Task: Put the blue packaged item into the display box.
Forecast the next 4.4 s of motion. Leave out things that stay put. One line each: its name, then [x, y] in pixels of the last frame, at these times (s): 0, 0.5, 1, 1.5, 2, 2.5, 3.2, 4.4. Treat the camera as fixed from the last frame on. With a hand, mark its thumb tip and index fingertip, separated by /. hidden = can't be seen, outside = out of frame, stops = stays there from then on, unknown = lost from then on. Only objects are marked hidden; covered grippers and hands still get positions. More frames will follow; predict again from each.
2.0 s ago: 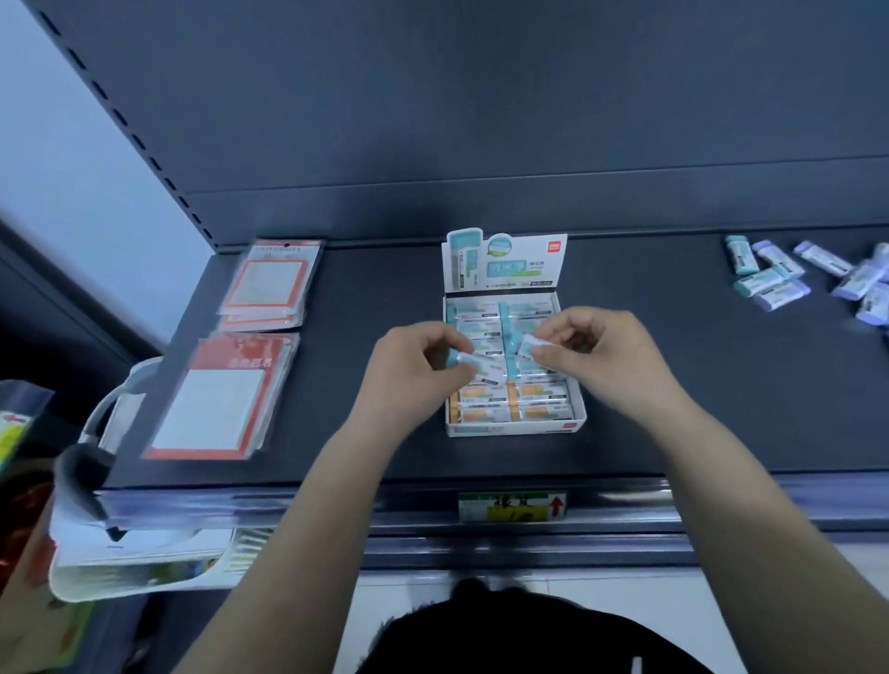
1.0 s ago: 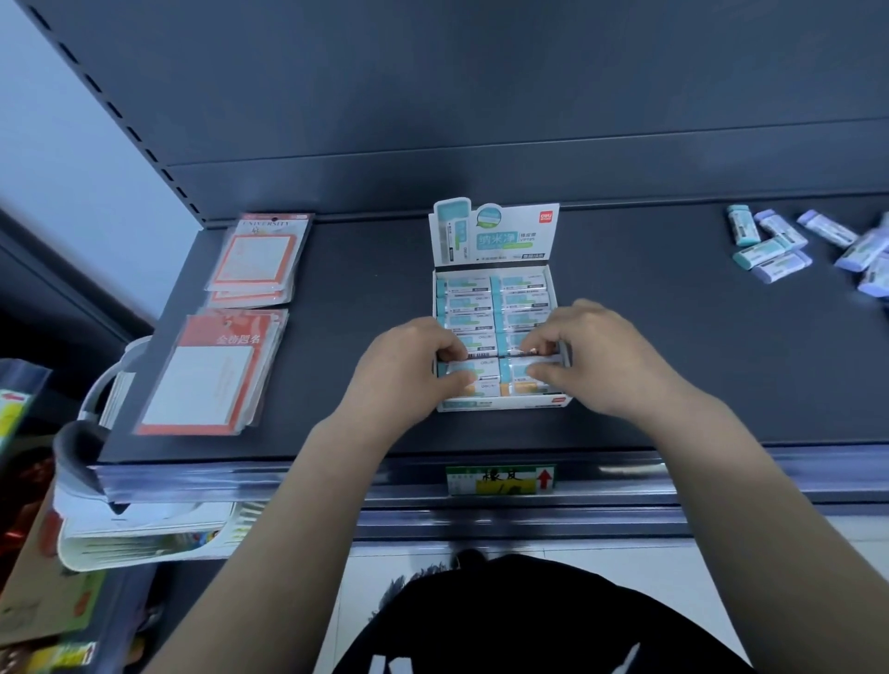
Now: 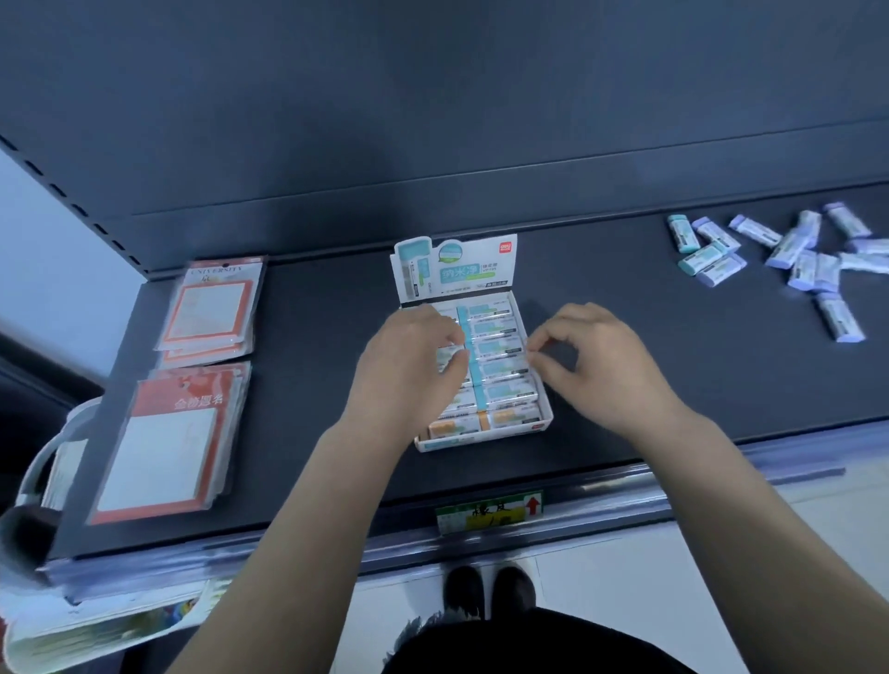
blue packaged eraser: [702, 258] [702, 258] [702, 258] [697, 260] [684, 259] [668, 230] [484, 314] [456, 426]
blue packaged eraser: [682, 233] [682, 233] [682, 233] [676, 234] [678, 228] [691, 211] [540, 313] [510, 413]
left hand: [462, 342]/[463, 335] [626, 270]/[623, 251] [708, 243]/[688, 229] [694, 256]/[673, 249] [693, 260]/[672, 251] [667, 248]/[664, 237] [496, 325]/[485, 313] [447, 411]/[436, 410]
right hand: [528, 353]/[529, 351] [686, 290]/[686, 282] [754, 240]/[753, 239] [675, 221]/[682, 229] [675, 229]/[701, 232] [684, 217]/[694, 210] [533, 320]/[542, 307] [506, 404]/[505, 398]

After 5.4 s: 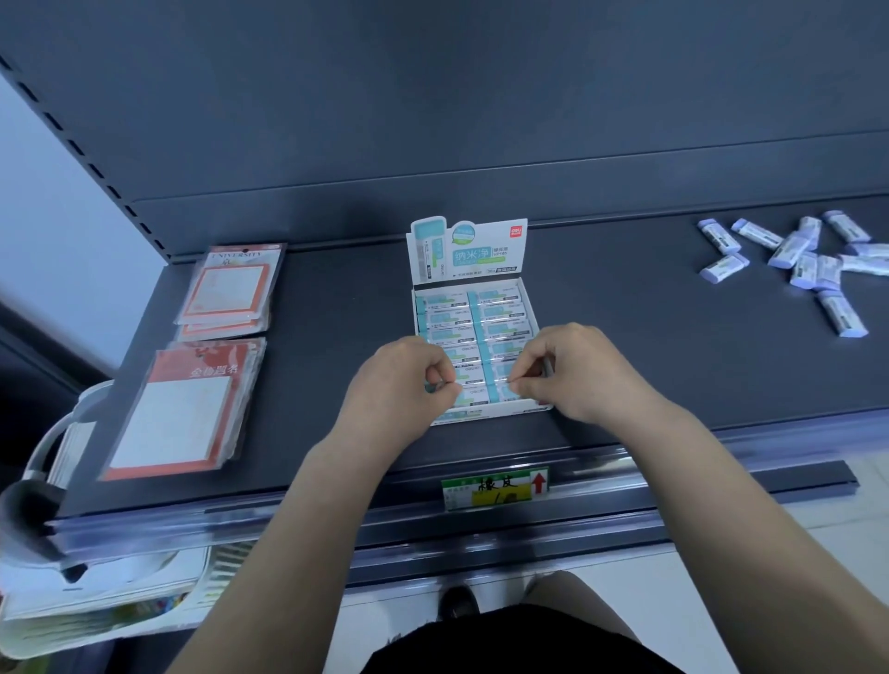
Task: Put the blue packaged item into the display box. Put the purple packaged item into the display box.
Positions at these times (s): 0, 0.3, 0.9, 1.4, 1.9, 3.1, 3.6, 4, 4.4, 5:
purple packaged eraser: [871, 250] [871, 250] [871, 250] [871, 250] [877, 253] [704, 235] [461, 294] [444, 310] [444, 305] [443, 299]
purple packaged eraser: outside outside outside outside outside [773, 240] [537, 283] [505, 301] [501, 299] [496, 295]
left hand: [458, 378]/[453, 382] [487, 347]/[485, 342] [782, 288]/[764, 261] [887, 249]/[867, 234] [879, 253]/[859, 247] [698, 234]/[710, 224] [464, 291]/[462, 290] [444, 307]/[440, 307] [443, 298]/[439, 296] [435, 306]/[434, 289]
right hand: [512, 382]/[511, 384] [537, 357]/[539, 353] [838, 295]/[840, 290] outside outside [764, 251]/[781, 230] [528, 292]/[529, 279] [496, 311]/[499, 298] [496, 302]/[495, 291] [494, 299]/[491, 288]

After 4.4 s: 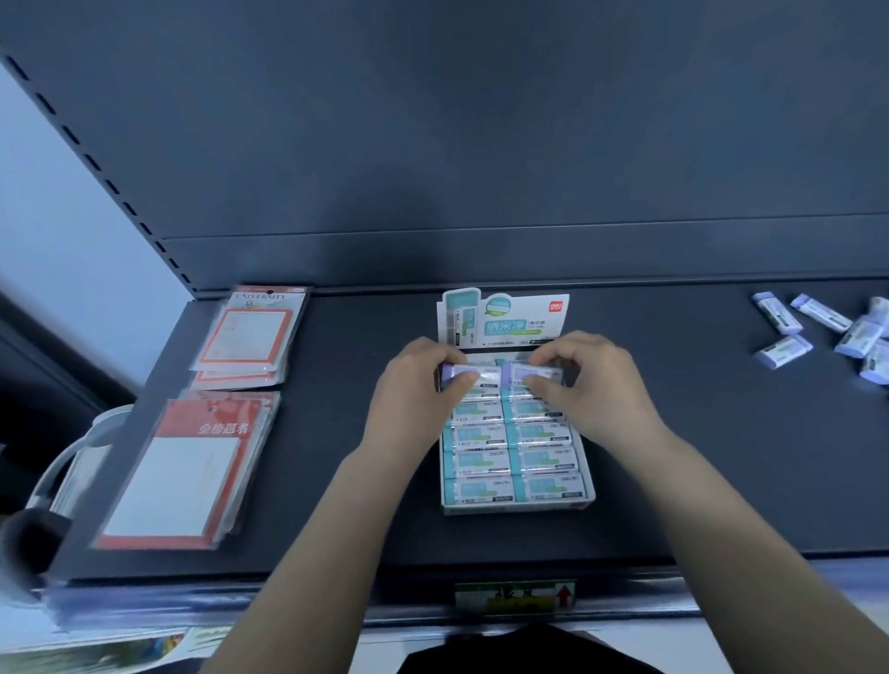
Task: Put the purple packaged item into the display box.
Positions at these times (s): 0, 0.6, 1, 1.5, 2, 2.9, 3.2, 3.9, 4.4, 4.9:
purple packaged eraser: [471, 375] [470, 368] [470, 364] [489, 363] stops
purple packaged eraser: outside outside outside outside outside outside outside [815, 363] [523, 387] [473, 385]
purple packaged eraser: outside outside outside outside outside outside outside outside [638, 372] [542, 385]
left hand: [470, 369]/[466, 365] [461, 375]/[461, 356] [461, 370]/[462, 360] [540, 347]/[541, 340] [874, 364]/[857, 344] outside outside [821, 373]/[831, 352] [531, 396]/[535, 370] [479, 389]/[485, 361]
right hand: [527, 377]/[527, 364] [525, 372]/[523, 359] [527, 364]/[526, 352] [641, 361]/[641, 351] outside outside outside outside [633, 379]/[648, 371] [536, 387]/[543, 378]

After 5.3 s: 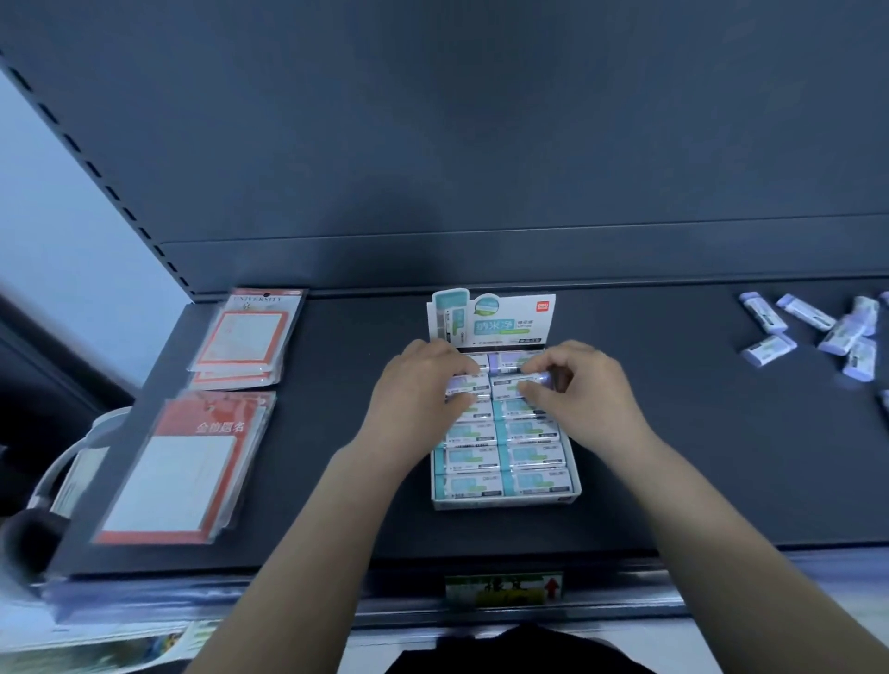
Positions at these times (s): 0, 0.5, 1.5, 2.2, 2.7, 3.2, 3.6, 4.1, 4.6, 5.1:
purple packaged eraser: [842, 333] [842, 333] [842, 333] [840, 334] [833, 336] [882, 315] [737, 346] [498, 401] [459, 403] [453, 404]
purple packaged eraser: outside outside outside outside outside outside [803, 328] [593, 366] [545, 409] [525, 407]
left hand: [472, 386]/[479, 362] [468, 384]/[473, 363] [803, 354]/[794, 336] [875, 331]/[848, 321] [857, 336]/[846, 318] outside [772, 344]/[770, 327] [529, 390]/[493, 400] [482, 389]/[457, 399] [461, 410]/[451, 389]
right hand: [522, 383]/[521, 372] [515, 387]/[510, 375] [837, 368]/[838, 357] outside outside outside [804, 332]/[828, 325] [589, 375]/[603, 367] [542, 413]/[543, 404] [526, 402]/[519, 376]

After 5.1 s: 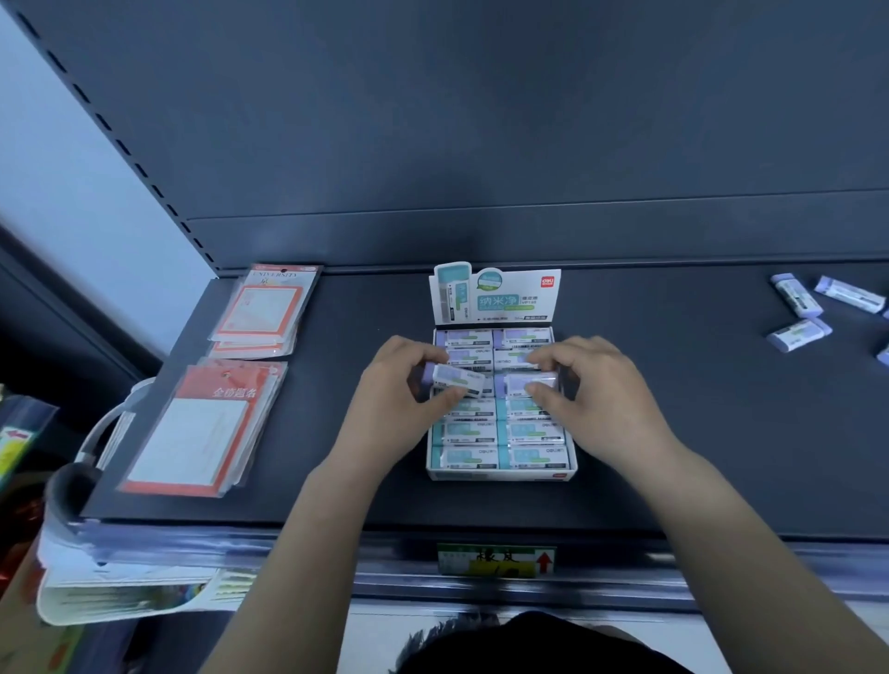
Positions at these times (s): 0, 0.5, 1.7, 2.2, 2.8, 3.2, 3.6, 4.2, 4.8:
purple packaged eraser: [799, 333] [799, 333] [799, 333] [802, 334] [825, 348] [797, 340] [640, 322] [474, 366] [469, 393]
purple packaged eraser: outside outside outside outside outside outside [754, 328] [553, 355] [519, 376]
left hand: [461, 384]/[452, 362] [466, 387]/[460, 364] [756, 337]/[728, 325] [815, 341]/[790, 315] [843, 354]/[836, 345] [826, 340]/[824, 337] [675, 318]/[670, 300] [477, 359]/[478, 338] [460, 393]/[449, 388]
right hand: [528, 378]/[522, 352] [530, 386]/[522, 367] [826, 345]/[822, 331] outside outside [888, 334]/outside [744, 343]/[759, 331] [546, 369]/[552, 355] [519, 385]/[517, 373]

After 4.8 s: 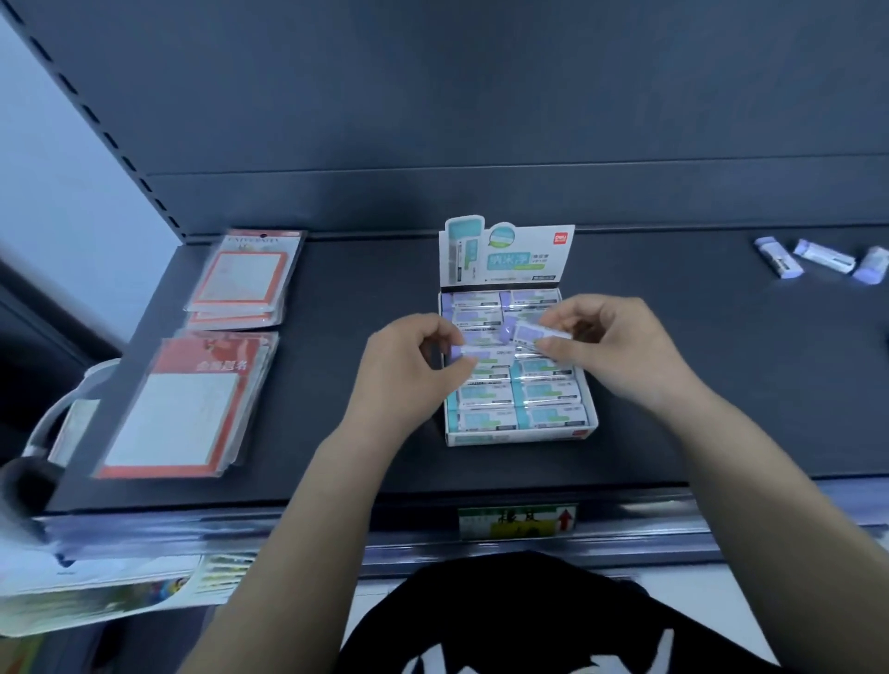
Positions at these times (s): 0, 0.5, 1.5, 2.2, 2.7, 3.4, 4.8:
purple packaged eraser: [481, 356] [480, 357] [477, 365] [450, 368] stops
purple packaged eraser: [539, 333] [542, 340] [544, 361] stops
purple packaged eraser: [825, 256] [825, 256] [825, 256] [825, 256] [825, 256] [817, 262] [767, 223]
purple packaged eraser: [872, 265] [872, 265] [872, 265] [872, 265] [872, 265] [872, 264] [857, 222]
left hand: [474, 355]/[464, 350] [466, 352]/[465, 349] [479, 366]/[477, 345] [651, 313]/[631, 312] [873, 272]/[859, 253] [842, 247]/[835, 226] [792, 235]/[801, 217]
right hand: [535, 345]/[535, 331] [542, 349]/[541, 336] [549, 370]/[543, 343] [707, 327]/[684, 318] outside outside/[885, 242] [844, 238]/[862, 218]

